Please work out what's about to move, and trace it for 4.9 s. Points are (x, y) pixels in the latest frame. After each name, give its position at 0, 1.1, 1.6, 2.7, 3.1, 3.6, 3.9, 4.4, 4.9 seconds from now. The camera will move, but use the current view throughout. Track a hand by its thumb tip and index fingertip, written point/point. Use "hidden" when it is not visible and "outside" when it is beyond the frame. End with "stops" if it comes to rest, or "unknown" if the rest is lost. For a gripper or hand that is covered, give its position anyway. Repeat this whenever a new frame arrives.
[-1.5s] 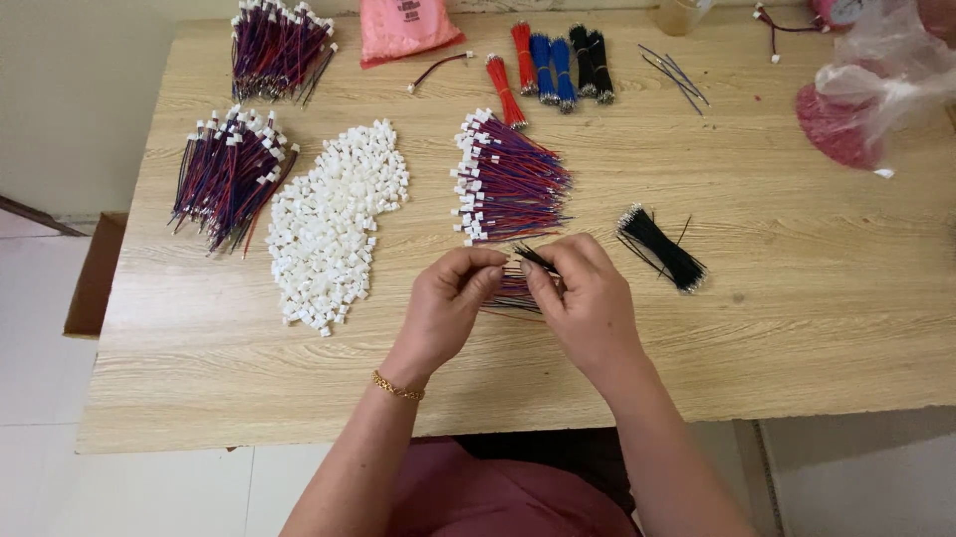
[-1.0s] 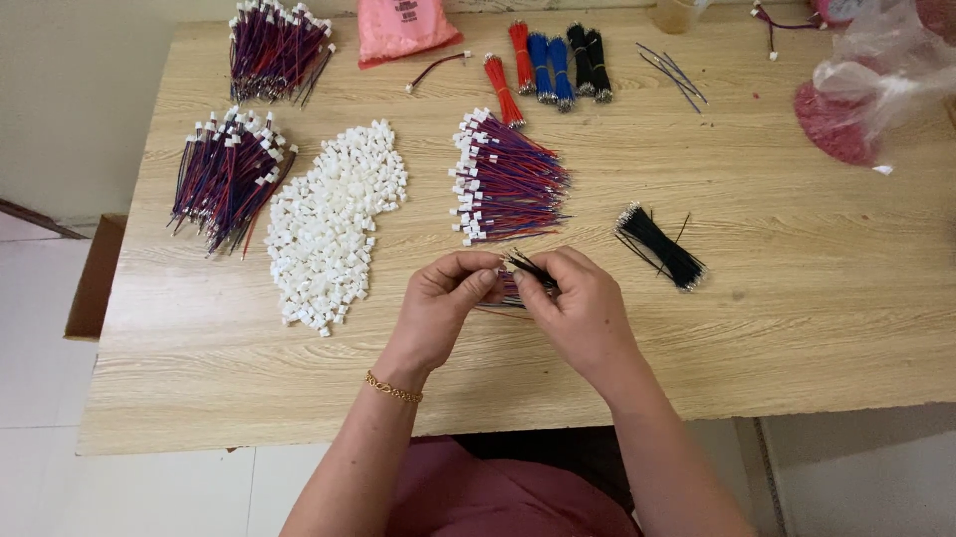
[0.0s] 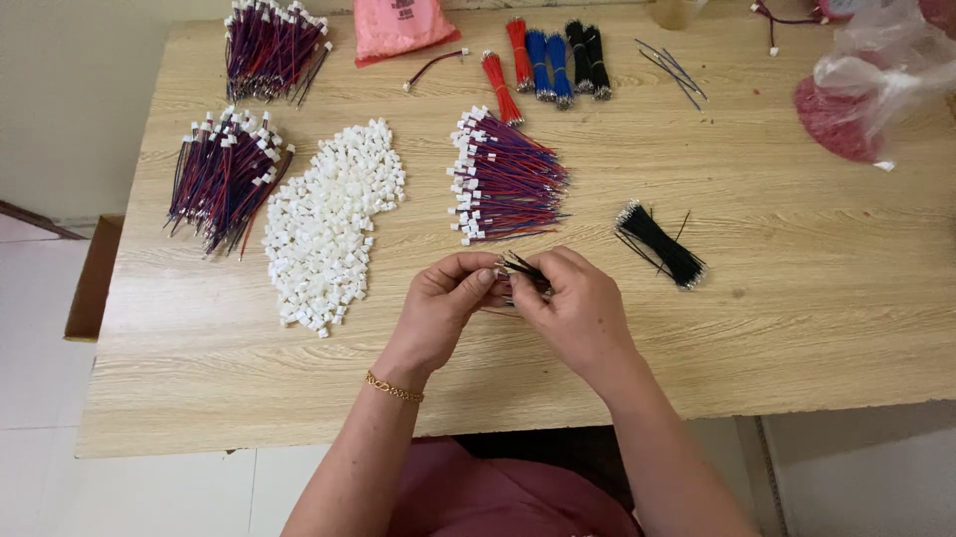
handful of black wires: (529, 272) (577, 229) (552, 262) (539, 267) (534, 268) (532, 269) (530, 270) (547, 251) (555, 255)
white connector with red and blue wires: hidden hidden (493, 238) (512, 264) (502, 272) (504, 275) (505, 276) (516, 271) hidden
left hand: (488, 272)/(497, 262) (474, 268)/(465, 255) (473, 250)/(461, 244) (496, 273)/(505, 262) (483, 265)/(503, 261) (489, 270)/(507, 265) (490, 272)/(510, 268) (493, 265)/(503, 256) (486, 240)/(482, 225)
right hand: (511, 278)/(523, 276) (564, 235)/(550, 240) (532, 261)/(530, 260) (515, 276)/(517, 273) (518, 275)/(525, 271) (517, 279)/(526, 273) (518, 279)/(528, 275) (536, 252)/(532, 266) (545, 254)/(536, 259)

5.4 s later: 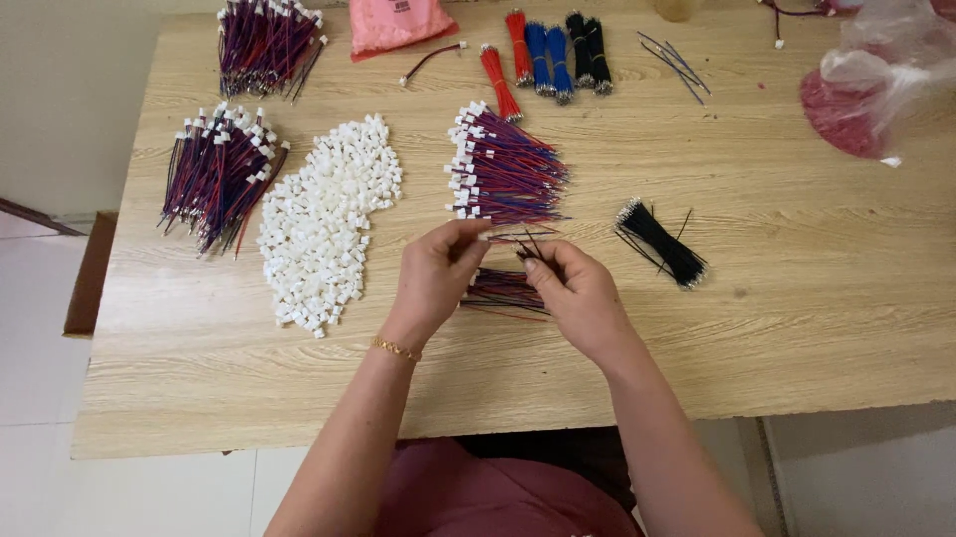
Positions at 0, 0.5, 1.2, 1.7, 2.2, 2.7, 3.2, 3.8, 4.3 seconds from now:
handful of black wires: (541, 258) (538, 270) (540, 268) (531, 270) (529, 271) (558, 245) (552, 253) (546, 271) (534, 271)
white connector with red and blue wires: (506, 240) (508, 261) (505, 262) (499, 266) (502, 270) (510, 272) hidden hidden hidden
white connector with red and blue wires: hidden (508, 239) (508, 239) (508, 239) (508, 239) (508, 239) (500, 239) (498, 267) (498, 276)
left hand: (483, 247)/(489, 227) (498, 264)/(500, 250) (493, 266)/(502, 254) (484, 268)/(491, 257) (494, 273)/(498, 259) (478, 273)/(483, 264) (470, 248)/(467, 240) (484, 264)/(486, 248) (491, 273)/(495, 259)
right hand: (530, 260)/(522, 254) (517, 274)/(513, 266) (520, 268)/(522, 264) (513, 273)/(515, 266) (514, 274)/(519, 270) (546, 247)/(540, 261) (537, 254)/(532, 257) (518, 274)/(520, 267) (515, 281)/(522, 276)

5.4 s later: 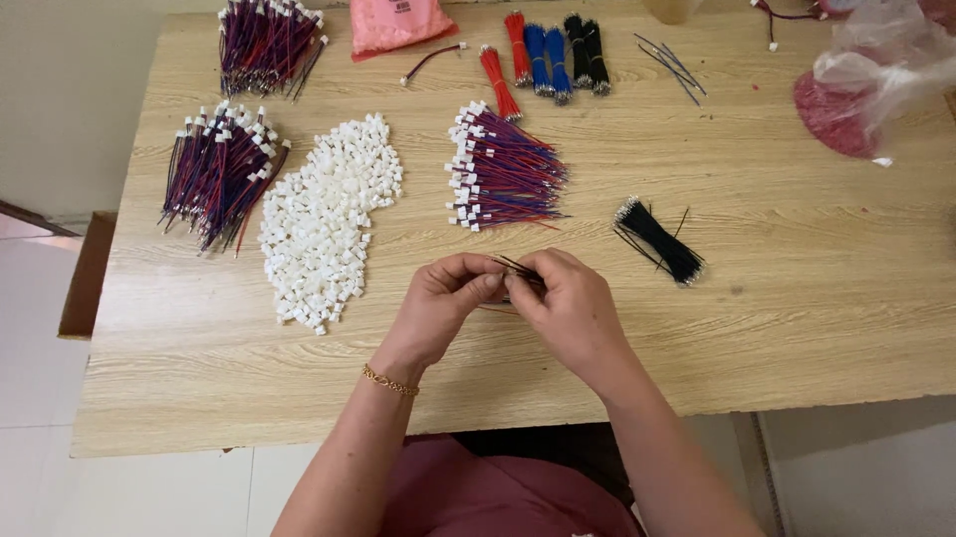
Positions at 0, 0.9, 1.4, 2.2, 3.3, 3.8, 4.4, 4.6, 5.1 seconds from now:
handful of black wires: (526, 273) (555, 251) (548, 264) (537, 266) (531, 269) (528, 268) (576, 221) (557, 226) (544, 242)
white connector with red and blue wires: hidden (506, 223) (508, 241) (508, 265) (501, 270) (504, 270) (512, 258) stops
left hand: (498, 278)/(500, 269) (483, 238)/(477, 228) (478, 255)/(480, 239) (505, 270)/(504, 264) (485, 270)/(495, 252) (497, 272)/(499, 254) (466, 259)/(470, 251) (474, 229)/(469, 211) (478, 225)/(475, 209)
right hand: (508, 277)/(516, 274) (537, 250)/(532, 251) (525, 264)/(523, 260) (513, 270)/(511, 270) (510, 272)/(518, 271) (510, 275)/(520, 271) (561, 231)/(550, 235) (559, 230)/(548, 236) (533, 244)/(524, 236)

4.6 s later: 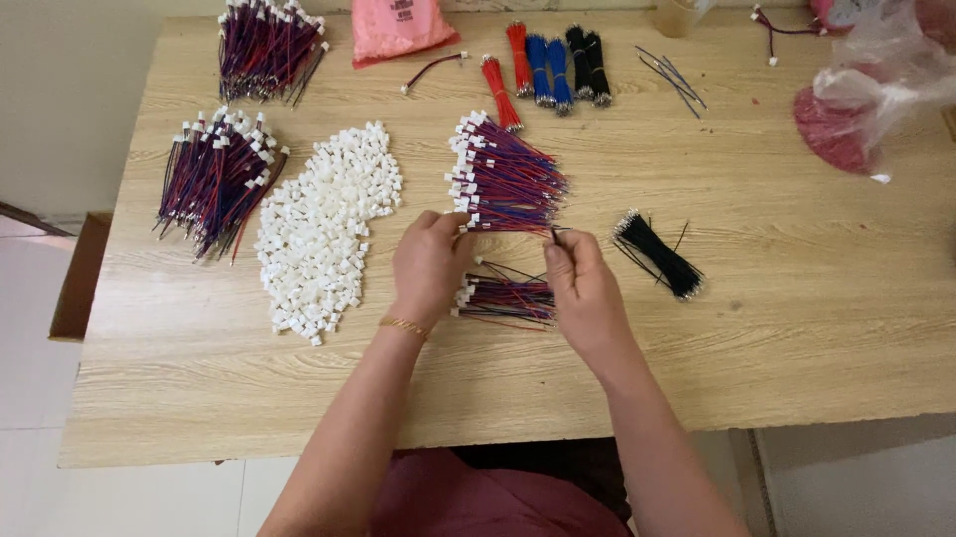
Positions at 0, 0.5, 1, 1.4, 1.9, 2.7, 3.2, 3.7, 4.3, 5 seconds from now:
handful of black wires: (556, 239) (543, 254) (532, 273) (531, 274) (528, 274) (524, 275) (515, 265) (538, 253) (553, 261) (541, 266)
white connector with red and blue wires: (500, 228) (505, 225) (498, 273) (499, 273) (495, 275) (498, 280) (497, 271) (519, 276) hidden hidden
left hand: (472, 238)/(467, 220) (476, 235)/(473, 219) (495, 279)/(497, 255) (488, 271)/(493, 267) (478, 269)/(487, 260) (481, 274)/(490, 265) (481, 268)/(488, 261) (509, 282)/(507, 259) (478, 228)/(474, 215) (480, 239)/(480, 228)
right hand: (558, 243)/(546, 248) (532, 256)/(522, 248) (511, 274)/(506, 267) (504, 283)/(504, 277) (506, 284)/(508, 281) (506, 285)/(513, 282) (506, 268)/(509, 273) (543, 254)/(544, 258) (534, 259)/(532, 261) (515, 262)/(515, 261)

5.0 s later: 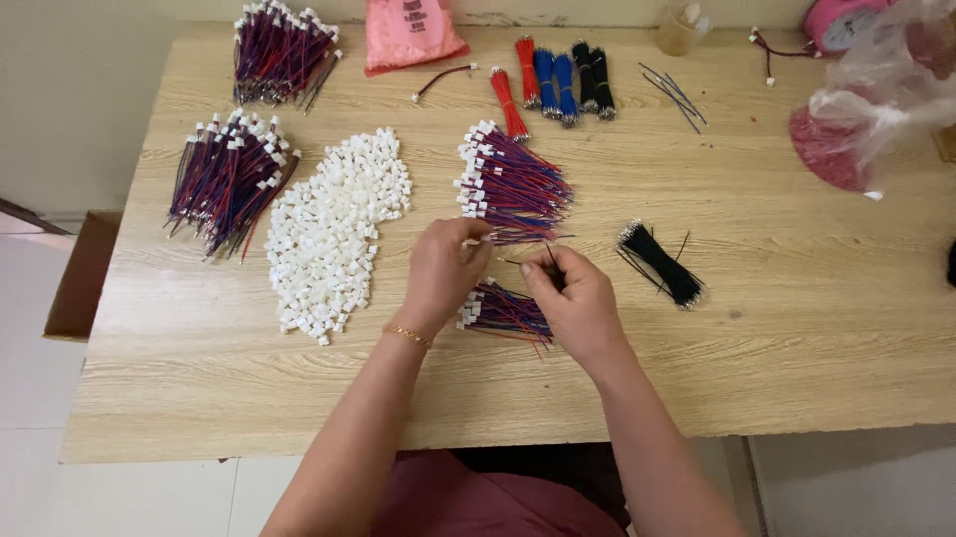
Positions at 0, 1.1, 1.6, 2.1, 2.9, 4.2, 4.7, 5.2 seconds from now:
handful of black wires: (551, 270) (544, 280) (543, 280) (541, 280) (538, 282) (536, 269) (536, 284) (542, 283)
white connector with red and blue wires: (515, 239) (506, 273) (505, 271) (504, 274) (506, 278) hidden hidden hidden
white connector with red and blue wires: hidden (504, 244) (504, 244) (504, 244) (504, 244) (501, 242) (509, 276) (508, 276)
left hand: (490, 243)/(490, 232) (485, 274)/(490, 257) (483, 272)/(487, 257) (482, 276)/(487, 262) (490, 281)/(495, 267) (465, 249)/(465, 243) (497, 272)/(498, 263) (485, 271)/(498, 262)

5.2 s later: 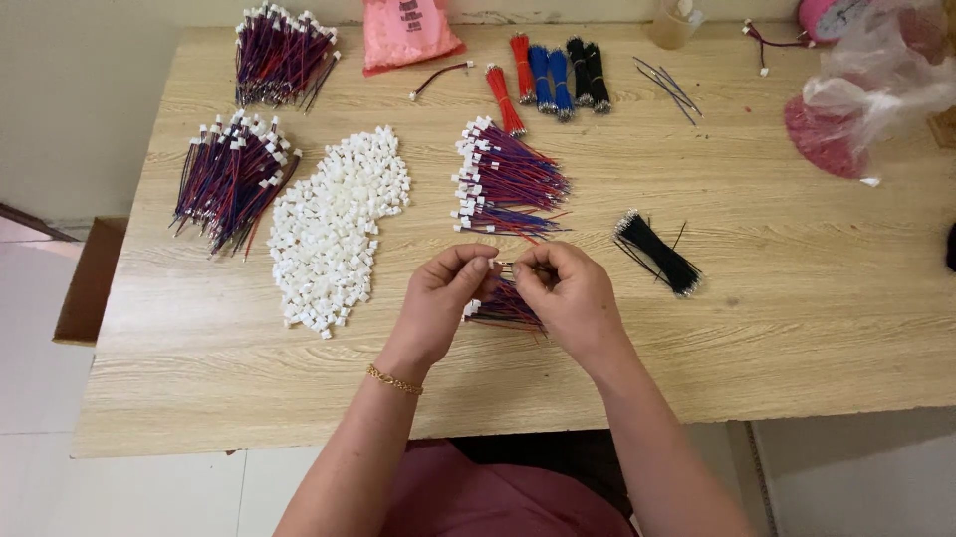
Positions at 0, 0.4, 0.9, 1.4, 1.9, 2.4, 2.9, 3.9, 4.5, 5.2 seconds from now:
white connector with red and blue wires: hidden hidden hidden hidden hidden hidden hidden (493, 239) (505, 268) (506, 270)
left hand: (482, 262)/(495, 253) (484, 259)/(497, 256) (484, 261)/(496, 258) (487, 265)/(497, 261) (488, 264)/(497, 259) (490, 266)/(499, 261) (494, 272)/(504, 268) (459, 246)/(457, 240) (484, 259)/(496, 254) (489, 262)/(500, 257)

